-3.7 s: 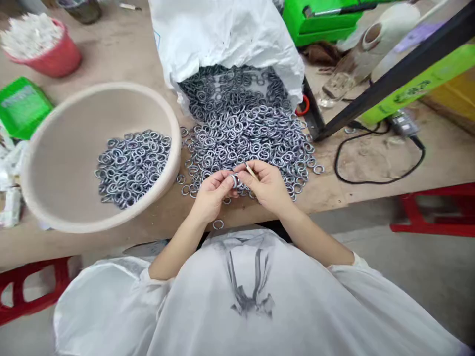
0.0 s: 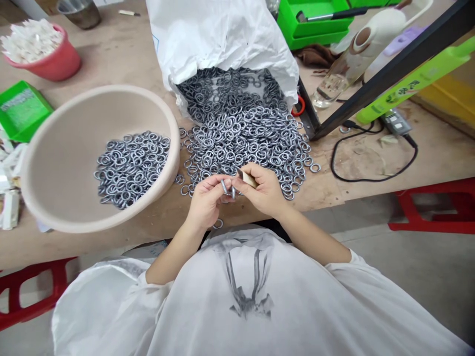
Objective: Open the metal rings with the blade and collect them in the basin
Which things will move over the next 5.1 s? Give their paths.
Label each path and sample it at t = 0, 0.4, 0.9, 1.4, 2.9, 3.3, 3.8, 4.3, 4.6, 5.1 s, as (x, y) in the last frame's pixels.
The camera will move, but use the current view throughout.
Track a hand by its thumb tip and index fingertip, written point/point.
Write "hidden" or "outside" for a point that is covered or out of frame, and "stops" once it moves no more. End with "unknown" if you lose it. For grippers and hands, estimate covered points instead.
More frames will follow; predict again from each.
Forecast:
small blade with cream handle: (247, 179) (242, 186) (247, 185) (250, 186) (220, 215) (222, 210) (242, 179) (235, 190) (233, 192) (252, 162)
handful of metal rings: (228, 189) (225, 189) (229, 190) (227, 190) (191, 200) (199, 196) (221, 189) (223, 192) (223, 194) (215, 196)
single metal ring: (217, 223) (217, 223) (217, 223) (217, 223) hidden hidden (229, 181) (225, 185) (226, 187) hidden
left hand: (233, 180)/(231, 181) (235, 180)/(229, 186) (242, 190)/(230, 192) (235, 186)/(227, 191) (194, 184)/(194, 191) (207, 184)/(199, 195) (230, 186)/(230, 193) (227, 180)/(224, 194) (230, 184)/(224, 198) (221, 187)/(227, 185)
right hand: (232, 180)/(237, 184) (229, 193)/(237, 190) (233, 194)/(232, 185) (236, 193)/(241, 193) (221, 215)/(222, 214) (226, 208)/(226, 208) (231, 181)/(232, 179) (230, 193)/(236, 198) (227, 194)/(238, 200) (245, 166)/(248, 157)

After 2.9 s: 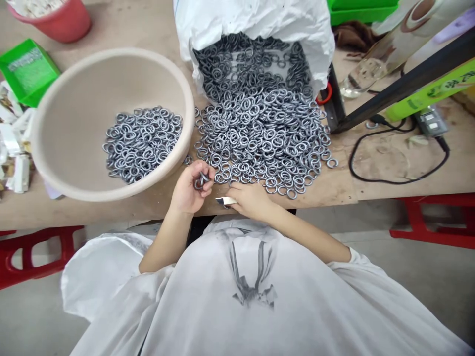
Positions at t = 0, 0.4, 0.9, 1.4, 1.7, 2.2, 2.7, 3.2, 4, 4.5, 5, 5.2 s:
small blade with cream handle: (226, 201) (228, 196) (256, 165) (248, 174) (246, 177) (266, 149) (261, 146) (251, 171) (243, 177) (242, 169) (258, 154) (253, 151)
handful of metal rings: (201, 181) (209, 177) (232, 173) (235, 175) (235, 177) (226, 180) (222, 182) (233, 179) (230, 180) (230, 181) (232, 183) (227, 185)
left hand: (206, 164)/(204, 173) (219, 165)/(208, 177) (243, 170)/(241, 179) (243, 162)/(235, 178) (245, 167)/(235, 182) (234, 171)/(239, 169) (227, 165)/(225, 175) (243, 168)/(233, 173) (239, 165)/(231, 176) (242, 171)/(234, 184) (240, 176)/(242, 171) (235, 171)/(230, 175)
right hand: (227, 201)/(228, 200) (233, 194)/(232, 195) (244, 165)/(245, 164) (244, 176)/(247, 184) (240, 178)/(249, 187) (258, 153)/(262, 144) (253, 148)/(253, 148) (240, 175)/(240, 162) (235, 179)/(244, 187) (239, 167)/(248, 181) (251, 156)/(252, 148) (250, 153)/(253, 153)

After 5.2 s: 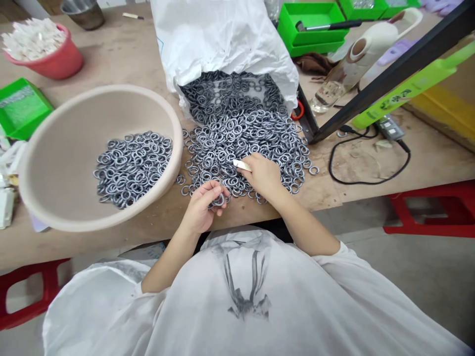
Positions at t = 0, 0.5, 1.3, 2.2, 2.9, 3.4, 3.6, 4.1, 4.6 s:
small blade with cream handle: (241, 165) (244, 177) (236, 190) (240, 193) (242, 182) (240, 194) (239, 195) (245, 179) (247, 186)
handful of metal rings: (218, 201) (220, 200) (222, 198) (226, 206) (228, 199) (224, 201) (224, 201) (230, 205) (229, 207)
right hand: (239, 167)/(242, 167) (230, 177)/(246, 188) (227, 195)/(239, 199) (225, 203)/(228, 187) (233, 187)/(234, 189) (229, 198)/(242, 203) (228, 200)/(241, 204) (237, 182)/(248, 193) (231, 193)/(235, 193)

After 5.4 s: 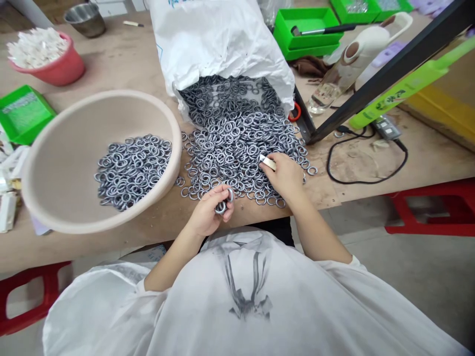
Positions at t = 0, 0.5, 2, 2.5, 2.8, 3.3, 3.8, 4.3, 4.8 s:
small blade with cream handle: (267, 162) (273, 160) (247, 184) (247, 183) (248, 185) (249, 182) (249, 185) (247, 183) (240, 189)
right hand: (262, 164)/(265, 160) (265, 160)/(265, 161) (235, 189)/(236, 189) (236, 189)/(237, 190) (236, 190)/(236, 190) (237, 185)/(236, 187) (234, 188)/(236, 188) (236, 185)/(236, 189) (232, 192)/(231, 194)

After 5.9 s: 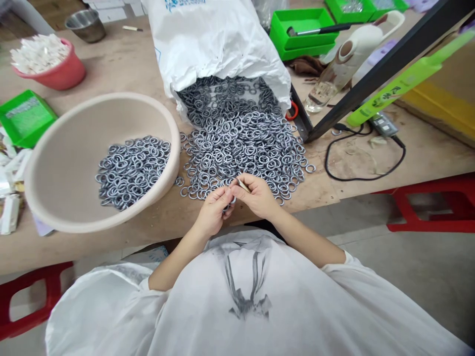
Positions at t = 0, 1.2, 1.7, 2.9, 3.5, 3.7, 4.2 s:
right hand: (229, 188)/(234, 192) (232, 189)/(237, 194) (229, 195)/(230, 192) (237, 190)/(231, 191) (236, 192)/(231, 192) (236, 192)/(231, 193) (245, 184)/(236, 189)

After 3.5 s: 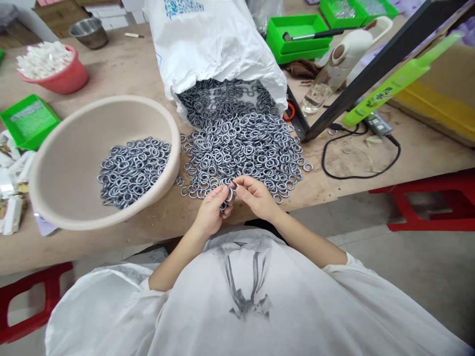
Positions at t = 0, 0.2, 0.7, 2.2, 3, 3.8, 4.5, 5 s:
small blade with cream handle: (236, 184) (236, 185) (241, 182) (246, 179) (247, 198) (242, 200) (240, 191) (236, 192)
left hand: (230, 186)/(228, 198) (230, 188)/(228, 199) (228, 187)/(226, 201) (233, 193)/(231, 208) (147, 158)/(146, 164) (221, 193)/(210, 176) (222, 198)/(220, 181) (218, 198)/(222, 183)
right hand: (235, 189)/(230, 190) (235, 189)/(230, 191) (243, 181)/(235, 187) (240, 186)/(244, 190) (238, 199)/(243, 204) (239, 201)/(239, 205) (238, 192)/(233, 188) (236, 192)/(231, 189)

